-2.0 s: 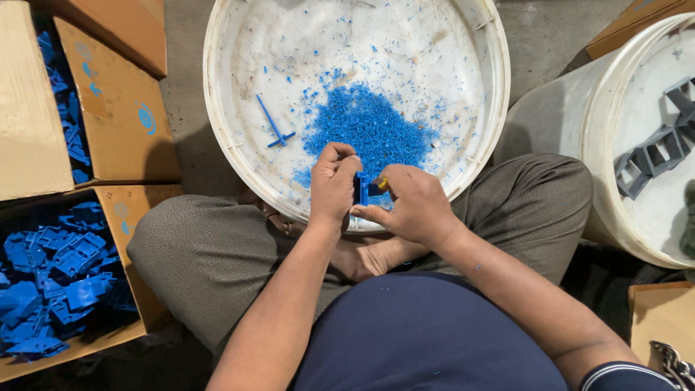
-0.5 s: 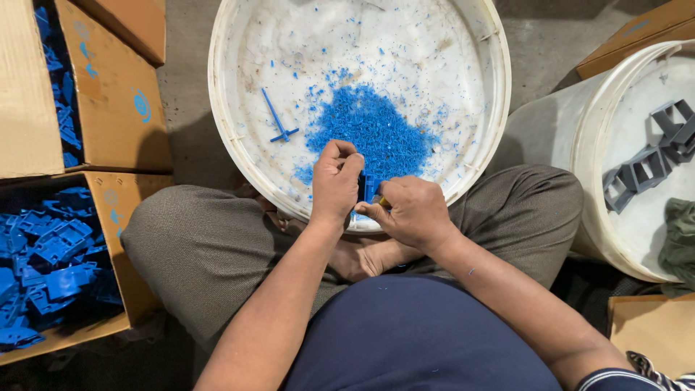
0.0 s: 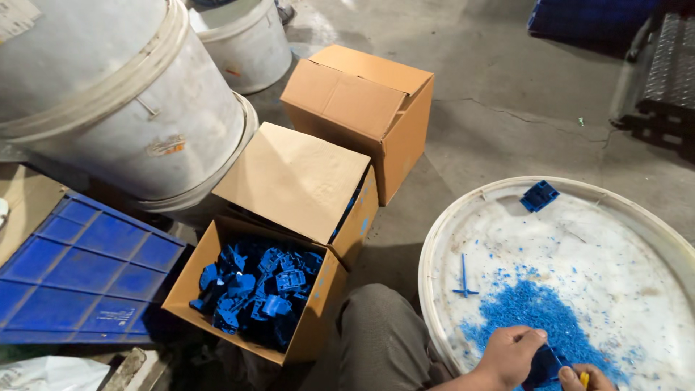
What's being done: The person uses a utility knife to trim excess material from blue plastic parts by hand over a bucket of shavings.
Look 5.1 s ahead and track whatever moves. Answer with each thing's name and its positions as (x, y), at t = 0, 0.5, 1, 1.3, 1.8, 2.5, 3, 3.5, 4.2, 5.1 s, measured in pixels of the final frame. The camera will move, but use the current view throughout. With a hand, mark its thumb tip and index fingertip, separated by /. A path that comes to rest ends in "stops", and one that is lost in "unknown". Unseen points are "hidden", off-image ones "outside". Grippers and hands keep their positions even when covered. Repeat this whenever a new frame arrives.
blue plastic part: (544, 366) (437, 256) (436, 247) (437, 249) (438, 251) (433, 240) (444, 236) (442, 229) (427, 251) (430, 250)
yellow utility knife: (584, 379) (473, 254) (459, 242) (458, 246) (457, 249) (459, 258) (459, 251) hidden hidden hidden
left hand: (542, 335)/(542, 349) (435, 247)/(440, 246) (431, 221)/(434, 237) (436, 222)/(436, 240) (439, 223)/(437, 241) (426, 217)/(431, 227) (437, 236)/(435, 233) (442, 230)/(439, 229) (429, 215)/(425, 234) (434, 215)/(425, 236)
right hand: (554, 348)/(563, 356) (448, 284)/(472, 257) (431, 269)/(458, 245) (428, 268)/(455, 246) (431, 268)/(455, 252) (441, 261)/(455, 267) (435, 256)/(460, 261) (435, 257)/(460, 270) (443, 256)/(441, 250) (451, 248)/(446, 248)

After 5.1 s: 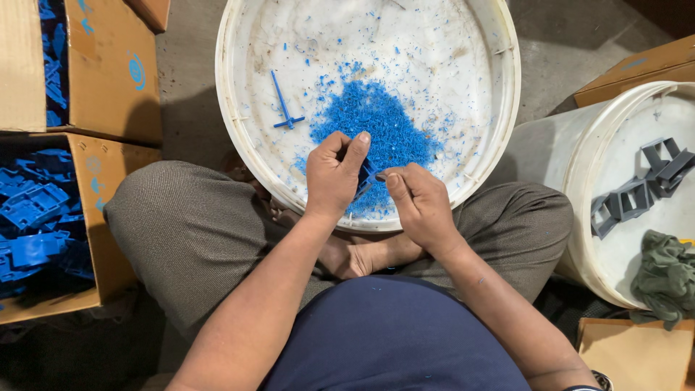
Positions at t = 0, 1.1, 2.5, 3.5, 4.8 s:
yellow utility knife: hidden hidden (401, 179) (396, 173) (386, 186)
left hand: (368, 138)/(357, 163) (368, 140)/(359, 163) (370, 135)/(363, 161) (379, 141)/(371, 159) (376, 136)/(368, 160)
right hand: (388, 178)/(381, 177) (377, 190)/(375, 183) (373, 189)/(385, 172) (365, 207)/(392, 175) (357, 206)/(391, 191)

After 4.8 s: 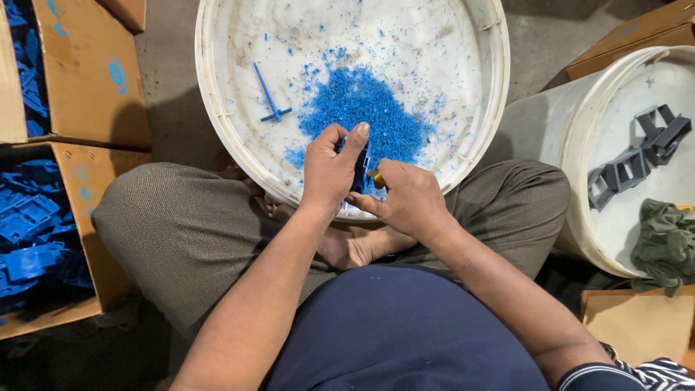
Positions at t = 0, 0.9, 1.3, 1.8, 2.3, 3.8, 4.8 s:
left hand: (364, 128)/(359, 152) (363, 128)/(358, 153) (360, 127)/(356, 152) (339, 120)/(343, 143) (334, 121)/(347, 139) (357, 125)/(349, 143) (365, 133)/(353, 140)
right hand: (349, 200)/(384, 183) (349, 200)/(384, 186) (348, 198)/(384, 186) (357, 189)/(384, 187) (360, 179)/(386, 190) (353, 191)/(381, 175) (354, 191)/(387, 195)

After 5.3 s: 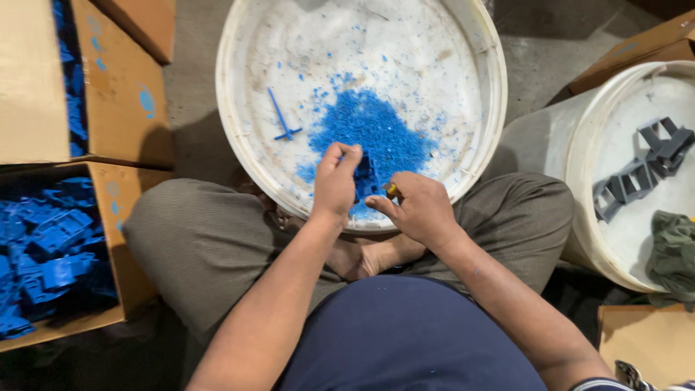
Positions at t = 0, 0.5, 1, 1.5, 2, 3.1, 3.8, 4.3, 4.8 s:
blue plastic part: (364, 175) (357, 171) (366, 168) (360, 178) (359, 175) (356, 186) (380, 191) (349, 184) (354, 196)
yellow utility knife: (391, 189) (382, 188) (406, 178) (382, 188) (378, 188) (375, 184) (403, 207) (374, 210) (365, 223)
left hand: (356, 152)/(357, 163) (349, 145)/(350, 156) (353, 151)/(351, 152) (352, 159)/(352, 157) (353, 154)/(353, 155) (360, 173)/(357, 163) (375, 202)/(356, 189) (338, 168)/(337, 173) (342, 179)/(340, 180)
right hand: (369, 202)/(395, 196) (363, 193)/(387, 198) (387, 183)/(396, 173) (361, 203)/(384, 190) (356, 199)/(381, 193) (358, 196)/(371, 193) (401, 203)/(388, 184) (389, 225)/(372, 203) (378, 229)/(357, 214)

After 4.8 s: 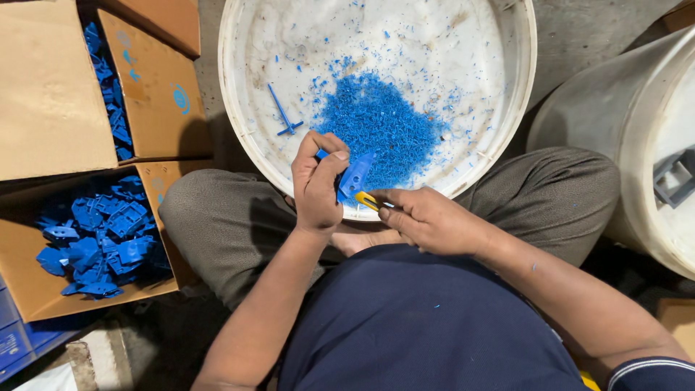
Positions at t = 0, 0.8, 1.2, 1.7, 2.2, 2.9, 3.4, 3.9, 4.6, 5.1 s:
yellow utility knife: (371, 202) (374, 206) (394, 198) (375, 202) (380, 202) (385, 195) (379, 208) (373, 201) (379, 196) (375, 200)
right hand: (383, 210)/(364, 192) (389, 216)/(371, 201) (398, 214)/(383, 191) (391, 215)/(370, 193) (396, 216)/(379, 195) (394, 208)/(385, 190) (385, 219)/(374, 197) (382, 217)/(376, 197) (386, 212)/(379, 186) (382, 214)/(376, 192)

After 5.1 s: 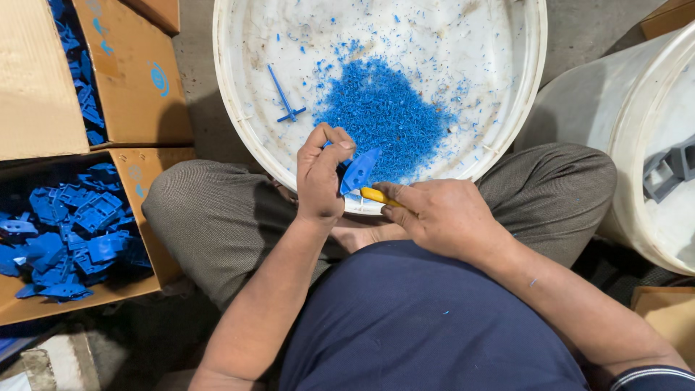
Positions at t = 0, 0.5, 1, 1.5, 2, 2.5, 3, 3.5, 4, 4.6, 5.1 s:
blue plastic part: (358, 172) (354, 168) (366, 153) (344, 163) (353, 167) (351, 164) (357, 163) (356, 164) (354, 161) (350, 158) (348, 159)
yellow utility knife: (379, 197) (381, 196) (387, 170) (385, 179) (374, 186) (385, 176) (378, 173) (375, 181) (380, 182) (390, 178) (415, 142)
left hand: (346, 147)/(341, 155) (341, 143)/(339, 150) (349, 140)/(352, 129) (332, 136)/(330, 140) (338, 143)/(332, 149) (335, 142)/(328, 148) (340, 142)/(333, 149) (338, 141)/(332, 151) (336, 141)/(331, 151) (332, 141)/(329, 148) (339, 137)/(337, 141)
right hand: (387, 211)/(379, 188) (390, 209)/(385, 188) (394, 188)/(381, 168) (392, 195)/(385, 175) (383, 197)/(376, 193) (389, 195)/(379, 179) (389, 193)/(383, 180) (388, 196)/(386, 183) (390, 196)/(389, 183) (395, 194)/(399, 182) (396, 167)/(398, 157)

